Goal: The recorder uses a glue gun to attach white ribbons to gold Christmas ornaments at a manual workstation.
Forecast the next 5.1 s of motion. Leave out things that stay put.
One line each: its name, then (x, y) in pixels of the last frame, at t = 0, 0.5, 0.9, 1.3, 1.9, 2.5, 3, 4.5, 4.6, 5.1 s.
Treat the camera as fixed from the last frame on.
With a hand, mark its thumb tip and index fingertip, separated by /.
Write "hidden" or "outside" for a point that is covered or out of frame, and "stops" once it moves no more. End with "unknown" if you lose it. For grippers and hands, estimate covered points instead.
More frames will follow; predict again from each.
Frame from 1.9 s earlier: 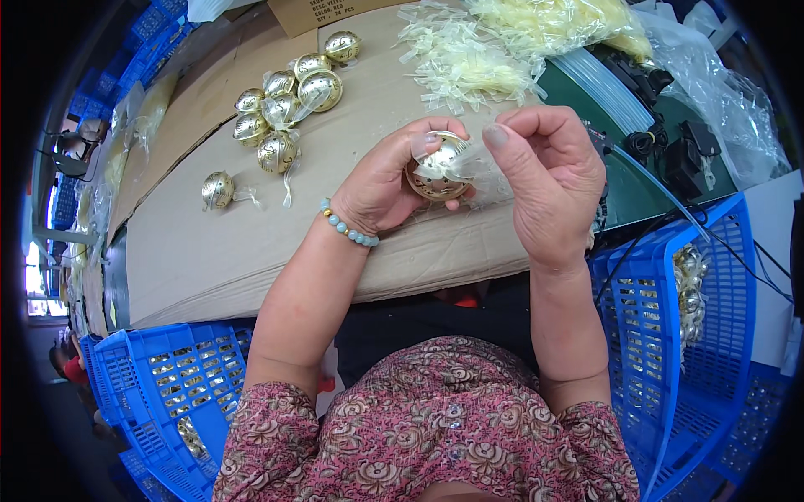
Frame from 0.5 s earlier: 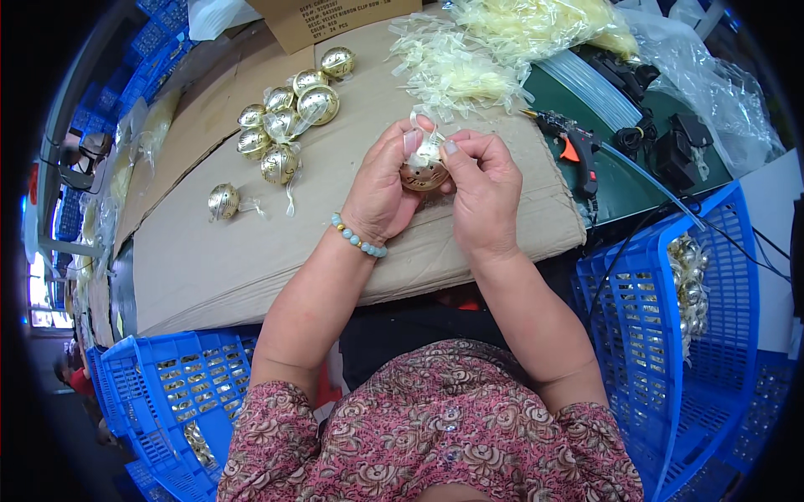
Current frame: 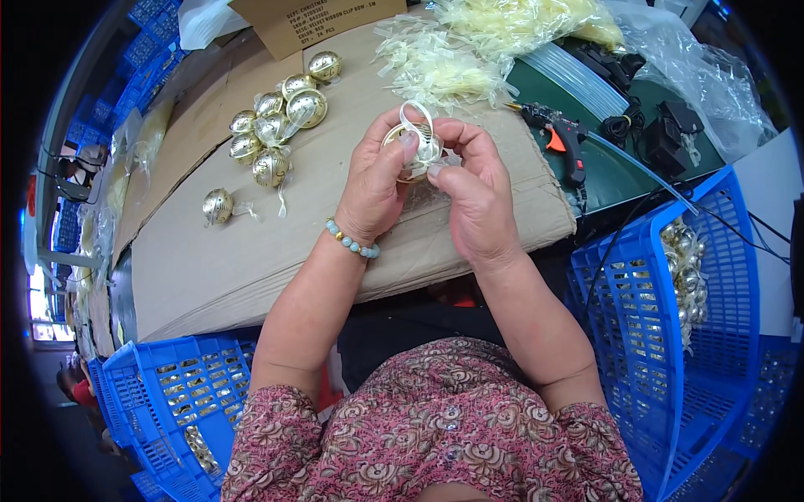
gold ball ornament: (410, 152) (410, 150) (427, 148) (703, 238) hidden hidden hidden hidden hidden hidden
gold ball ornament: (324, 68) (324, 68) (324, 68) (324, 68) (383, 87) (413, 151) (409, 154) (401, 150) (393, 143) (389, 143)
black glue gun with orange trigger: (562, 132) (562, 132) (562, 132) (562, 132) (562, 132) (562, 132) (562, 132) (562, 132) (546, 121) (520, 116)
sheer white ribbon bow: (426, 144) (427, 144) (447, 136) (712, 220) hidden hidden hidden hidden hidden hidden
left hand: (410, 138)/(419, 117) (413, 139)/(415, 117) (379, 111)/(430, 107) (293, 41)/(295, 35) (377, 52)/(402, 64) (388, 98)/(429, 127) (393, 100)/(429, 123) (405, 121)/(425, 123) (390, 112)/(412, 112) (374, 106)/(400, 109)
right hand: (438, 173)/(438, 128) (431, 160)/(434, 124) (423, 176)/(461, 105) (702, 240)/(730, 231) (564, 158)/(567, 129) (482, 176)/(475, 171) (430, 133)/(427, 125) (566, 138)/(585, 141) (567, 152)/(590, 158) (559, 157)/(537, 140)

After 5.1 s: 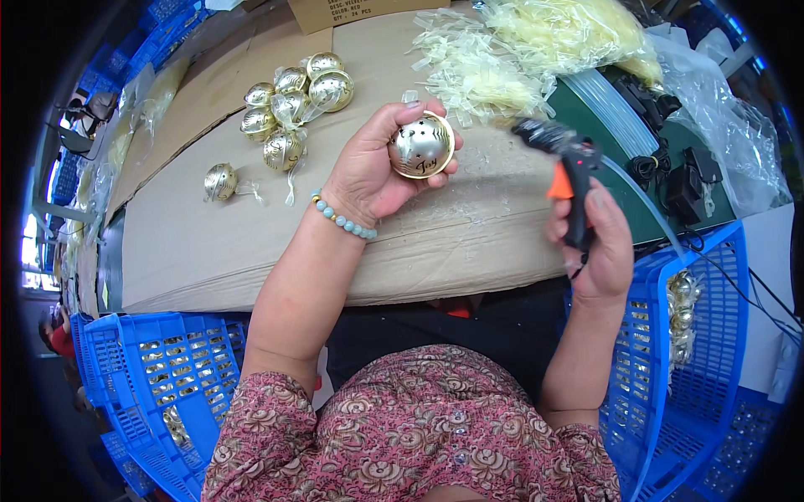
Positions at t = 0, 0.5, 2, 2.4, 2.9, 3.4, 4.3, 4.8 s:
gold ball ornament: (421, 146) (424, 150) (397, 131) (395, 132) (430, 159) (433, 145) (446, 148) (427, 146)
black glue gun with orange trigger: (572, 153) (520, 159) (601, 173) stops
sheer white ribbon bow: hidden hidden hidden (498, 117) (486, 149) (456, 191) (460, 130) (422, 132)
left hand: (412, 104)/(438, 112) (417, 108)/(443, 117) (388, 92)/(412, 97) (385, 95)/(415, 98) (428, 120)/(455, 125) (422, 105)/(448, 110) (441, 116)/(457, 108) (413, 101)/(441, 108)
right hand: (591, 194)/(569, 170) (532, 200)/(522, 162) (497, 135)/(497, 126) (513, 121)/(513, 120) (503, 141)/(494, 146) (472, 158)/(464, 159) (477, 121)/(472, 122) (440, 117)/(434, 119)

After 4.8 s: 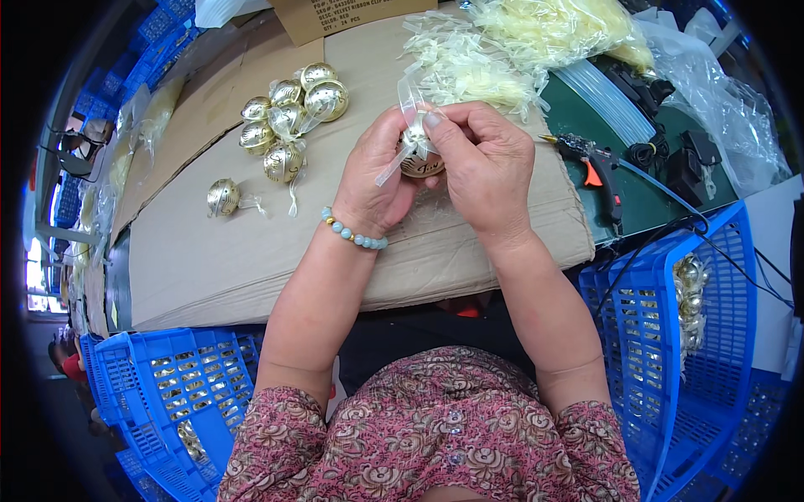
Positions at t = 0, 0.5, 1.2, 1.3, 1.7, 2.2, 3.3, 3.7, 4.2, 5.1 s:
gold ball ornament: (327, 100) (327, 100) (330, 96) (345, 84) (466, 141) (457, 154) (431, 135) (428, 139) (434, 146) (430, 148)
black glue gun with orange trigger: (595, 159) (595, 159) (595, 159) (595, 159) (595, 159) (595, 159) (594, 159) (590, 158) (604, 162) (518, 167)
sheer white ribbon bow: (416, 136) (430, 123) hidden hidden hidden hidden hidden hidden hidden hidden
left hand: (405, 106)/(433, 111) (401, 100)/(444, 107) (336, 99)/(322, 75) (353, 98)/(336, 74) (437, 90)/(473, 105) (433, 101)/(478, 127) (414, 101)/(437, 103) (415, 102)/(432, 108) (428, 104)/(441, 116) (415, 110)/(434, 119)
right hand: (433, 119)/(427, 121) (442, 144)/(467, 97) (717, 280)/(737, 274) (693, 263)/(701, 252) (456, 160)/(465, 105) (469, 136)/(462, 122) (601, 173)/(617, 172) (599, 181)/(615, 187) (604, 207)/(597, 186) (514, 204)/(512, 175)

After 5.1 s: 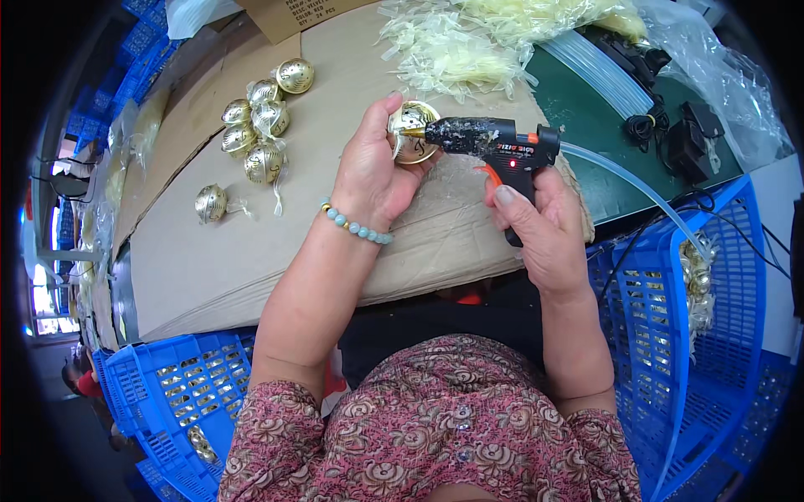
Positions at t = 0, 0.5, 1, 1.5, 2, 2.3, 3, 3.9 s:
gold ball ornament: (412, 133) (403, 128) (364, 114) (379, 115) (413, 136) (423, 146) (414, 143) (463, 165)
black glue gun with orange trigger: (505, 146) (585, 124) (613, 134) stops
sheer white ribbon bow: hidden hidden hidden (489, 145) (481, 142) (479, 139) (473, 142) (496, 132)
left hand: (392, 95)/(414, 102) (385, 89)/(402, 97) (340, 80)/(352, 81) (354, 78)/(372, 82) (407, 94)/(427, 105) (421, 105)/(440, 116) (412, 101)/(431, 112) (468, 128)/(489, 131)
right hand: (502, 186)/(499, 155) (583, 152)/(575, 136) (451, 106)/(451, 100) (534, 153)/(523, 142) (508, 145)/(506, 137) (505, 135)/(505, 128) (490, 127)/(492, 117) (504, 124)/(501, 116)

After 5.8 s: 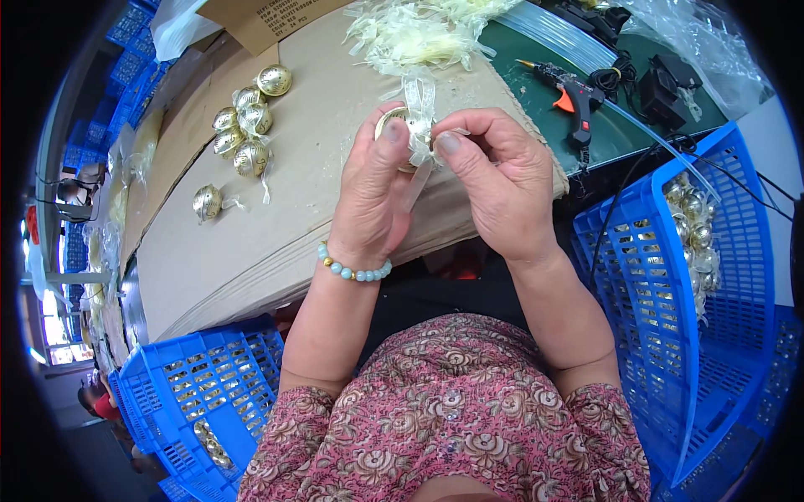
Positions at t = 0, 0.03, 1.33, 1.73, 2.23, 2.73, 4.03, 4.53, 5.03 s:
gold ball ornament: (404, 138) (405, 139) (418, 162) (414, 151) hidden hidden hidden hidden hidden
gold ball ornament: (251, 158) (251, 158) (251, 158) (251, 158) (251, 158) (336, 152) (420, 166) (377, 137) (368, 132)
black glue gun with orange trigger: (574, 90) (574, 90) (574, 90) (574, 90) (574, 90) (574, 90) (574, 90) (572, 93) (552, 101)
sheer white ribbon bow: (422, 138) (422, 139) (413, 155) (406, 139) hidden hidden hidden hidden hidden
left hand: (370, 114)/(409, 102) (376, 117)/(407, 103) (390, 136)/(414, 120) (370, 122)/(415, 116) (243, 142)/(238, 137) (318, 135)/(345, 117) (410, 127)/(443, 136) (363, 116)/(384, 107) (352, 106)/(375, 104)
right hand: (443, 144)/(437, 132) (442, 143)/(436, 132) (433, 139)/(432, 137) (425, 172)/(437, 115) (744, 230)/(764, 236) (424, 142)/(412, 132) (429, 117)/(429, 110) (573, 117)/(593, 121) (553, 140)/(546, 100)

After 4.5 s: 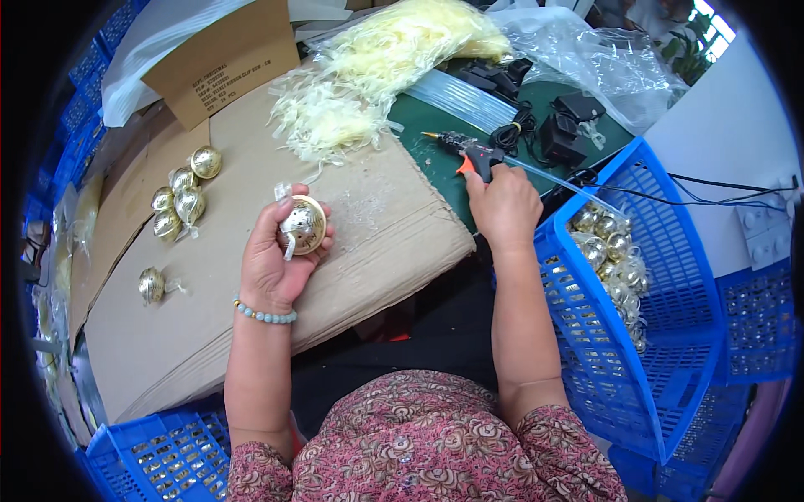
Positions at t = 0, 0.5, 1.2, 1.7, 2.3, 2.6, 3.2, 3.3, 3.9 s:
gold ball ornament: (301, 225) (295, 220) (295, 218) (292, 218) (276, 231) (266, 236) (268, 262) (270, 270) (300, 262)
black glue gun with orange trigger: (475, 153) (454, 171) (385, 205) (404, 184) (483, 161) stops
sheer white ribbon bow: hidden hidden hidden hidden hidden hidden (311, 162) (304, 201) (324, 228)
left hand: (288, 204)/(305, 193) (278, 194)/(298, 190) (275, 192)/(291, 188) (272, 194)/(287, 192) (258, 209)/(274, 202) (258, 222)/(272, 201) (259, 244)/(271, 220) (270, 250)/(280, 224) (286, 240)/(299, 216)
right hand: (477, 176)/(497, 175) (455, 208)/(448, 170) (379, 237)/(381, 201) (409, 209)/(406, 188) (333, 157)/(326, 145) (326, 169)/(329, 163) (322, 161)/(324, 154) (316, 191)/(319, 182) (329, 247)/(322, 208)

